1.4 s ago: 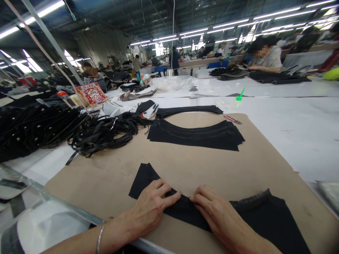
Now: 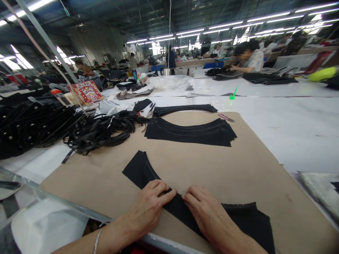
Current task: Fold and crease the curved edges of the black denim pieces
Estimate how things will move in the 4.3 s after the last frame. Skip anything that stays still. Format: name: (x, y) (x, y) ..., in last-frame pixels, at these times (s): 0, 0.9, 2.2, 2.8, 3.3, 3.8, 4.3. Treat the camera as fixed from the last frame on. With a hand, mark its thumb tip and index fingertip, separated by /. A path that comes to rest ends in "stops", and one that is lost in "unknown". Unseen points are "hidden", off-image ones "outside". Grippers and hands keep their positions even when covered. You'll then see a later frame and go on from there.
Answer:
curved black denim piece: (184, 212) (188, 217) (175, 207) (172, 200) (172, 200) (173, 202) (176, 204)
left hand: (164, 197)/(179, 193) (180, 213)/(195, 205) (178, 207)/(194, 203) (190, 220)/(208, 212) (199, 213)/(209, 210) (205, 214)/(218, 220) (205, 226)/(221, 219)
right hand: (189, 203)/(183, 206) (205, 212)/(196, 211) (208, 217)/(200, 217) (210, 217)/(204, 219) (216, 220)/(214, 215) (224, 220)/(220, 220) (233, 224)/(228, 228)

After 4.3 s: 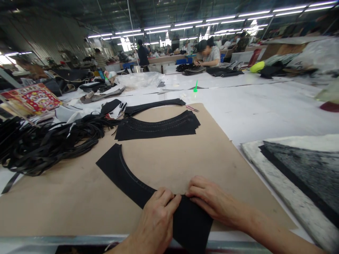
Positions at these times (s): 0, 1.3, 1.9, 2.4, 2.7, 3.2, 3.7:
curved black denim piece: (144, 198) (148, 200) (150, 201) (151, 201) (151, 201) (152, 202) (147, 201)
left hand: (170, 208)/(184, 198) (177, 208)/(193, 197) (183, 210)/(198, 196) (184, 209)/(200, 195) (187, 209)/(204, 195) (189, 210)/(208, 195) (188, 218)/(198, 201)
right hand: (192, 198)/(188, 204) (205, 200)/(200, 204) (215, 201)/(203, 200) (212, 199)/(202, 198) (216, 199)/(206, 199) (219, 197)/(207, 195) (215, 211)/(195, 200)

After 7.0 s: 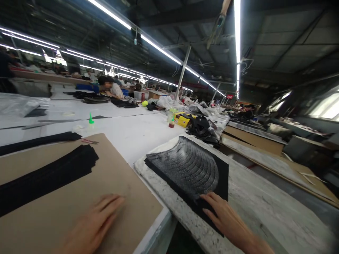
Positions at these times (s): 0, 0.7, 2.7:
curved black denim piece: (180, 192) (192, 195) (239, 131)
left hand: (112, 213)/(124, 201) (191, 207)/(201, 202) (207, 169)/(197, 161)
right hand: (208, 207)/(201, 197) (214, 200)/(210, 204) (230, 106)/(229, 104)

